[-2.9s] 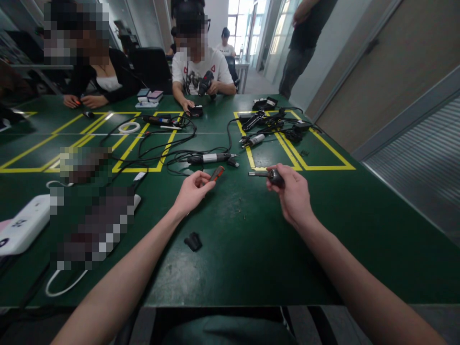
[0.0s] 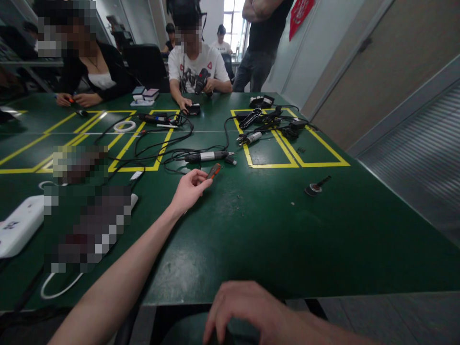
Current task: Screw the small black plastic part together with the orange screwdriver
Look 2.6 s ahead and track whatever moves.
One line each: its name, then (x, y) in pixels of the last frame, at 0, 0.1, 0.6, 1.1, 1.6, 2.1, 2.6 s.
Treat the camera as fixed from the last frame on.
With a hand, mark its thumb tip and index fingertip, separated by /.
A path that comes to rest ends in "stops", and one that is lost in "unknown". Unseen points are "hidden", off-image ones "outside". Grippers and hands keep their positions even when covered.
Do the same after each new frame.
small black plastic part: (221, 337) (226, 261) (227, 203) (236, 199) (278, 186) (311, 187) (337, 187)
round metal part with a shaft: (316, 188) (316, 188) (316, 188) (316, 188) (316, 188) (357, 183) (395, 189)
right hand: outside (218, 277)/(219, 263) (230, 207)/(221, 202) (231, 205)/(231, 200) (271, 188)/(270, 184) (301, 189)/(301, 186) (324, 184)/(329, 185)

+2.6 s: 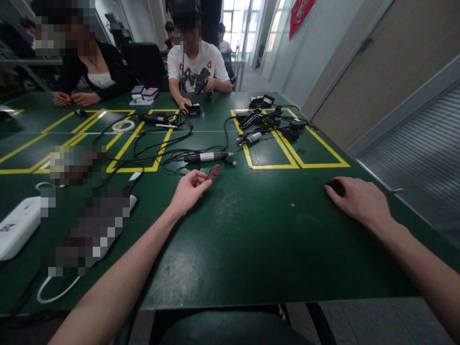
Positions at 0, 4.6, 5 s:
small black plastic part: (336, 188) (361, 195) (362, 195)
right hand: (322, 185)/(327, 186) (348, 199)/(374, 198) (352, 196)/(378, 206)

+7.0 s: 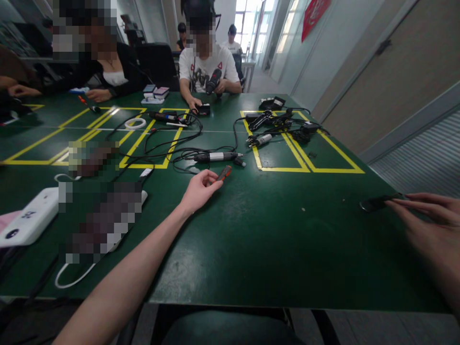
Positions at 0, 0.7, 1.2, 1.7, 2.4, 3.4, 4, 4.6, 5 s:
right hand: (388, 199)/(390, 206) (383, 194)/(393, 207) (402, 204)/(402, 207) (394, 204)/(397, 205) (384, 202)/(382, 200) (376, 198)/(377, 197) (381, 203)/(379, 200) stops

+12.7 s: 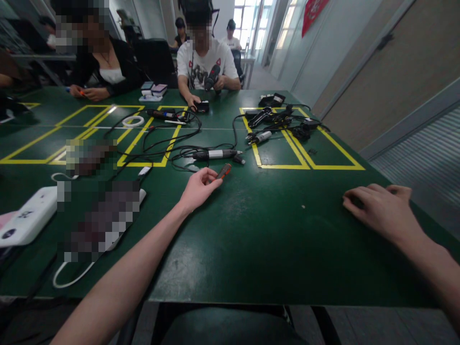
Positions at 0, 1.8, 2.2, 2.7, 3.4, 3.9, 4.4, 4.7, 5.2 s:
right hand: (342, 200)/(343, 201) (395, 193)/(399, 196) (381, 194)/(381, 194) (379, 195)/(379, 195) (373, 198)/(374, 199) (372, 198)/(376, 200) (374, 199)/(379, 202) stops

